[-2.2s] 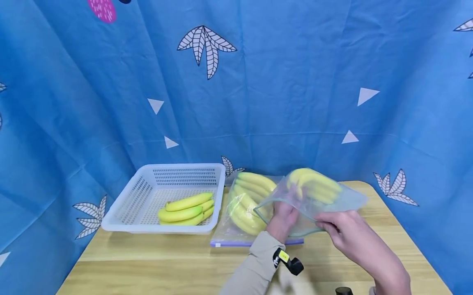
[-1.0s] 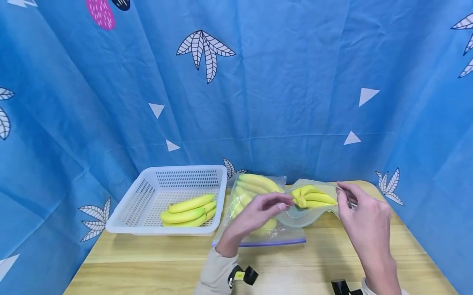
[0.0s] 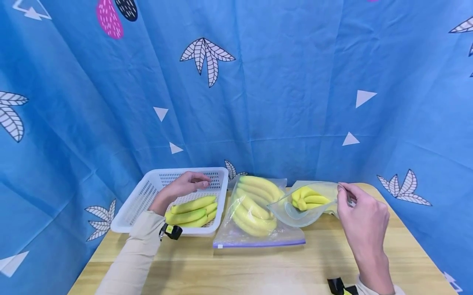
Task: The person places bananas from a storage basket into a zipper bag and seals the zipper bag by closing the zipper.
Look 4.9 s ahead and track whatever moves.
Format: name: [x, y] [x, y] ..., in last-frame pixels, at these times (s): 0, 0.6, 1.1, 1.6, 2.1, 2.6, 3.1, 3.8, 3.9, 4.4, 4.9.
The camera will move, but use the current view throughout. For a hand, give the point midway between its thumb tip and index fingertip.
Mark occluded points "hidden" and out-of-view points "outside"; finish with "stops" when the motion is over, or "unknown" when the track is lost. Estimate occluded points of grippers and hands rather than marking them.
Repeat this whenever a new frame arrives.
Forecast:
bunch of yellow bananas: [192, 212] [192, 212] [192, 212] [193, 211] [187, 207] [188, 196] [190, 187] [197, 183] [199, 185] [203, 184] [222, 187]
left hand: [206, 183] [188, 189] [185, 205] [185, 213] [180, 204] [184, 195] [184, 180] [185, 180] [186, 181] [187, 180] [207, 187]

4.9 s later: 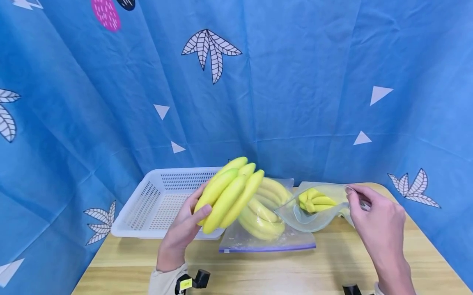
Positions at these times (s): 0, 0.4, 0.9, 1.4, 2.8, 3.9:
clear zipper bag with green seal: [316, 206] [314, 206] [313, 206] [317, 207] [335, 208] [338, 219]
bunch of yellow bananas: [229, 195] [245, 199] [251, 195] [267, 209] [298, 224] [333, 233]
left hand: [211, 191] [226, 199] [236, 204] [251, 208] [290, 225] [332, 240]
right hand: [348, 188] [347, 188] [344, 189] [340, 190] [332, 208] [350, 248]

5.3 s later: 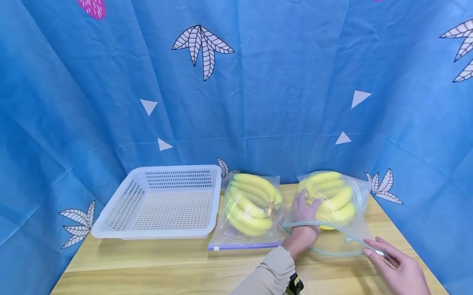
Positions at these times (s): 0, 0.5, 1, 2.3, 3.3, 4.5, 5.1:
left hand: [313, 197] [321, 232] [350, 269] [371, 266] [319, 250] [294, 264] [202, 201]
right hand: [362, 245] [377, 251] unknown

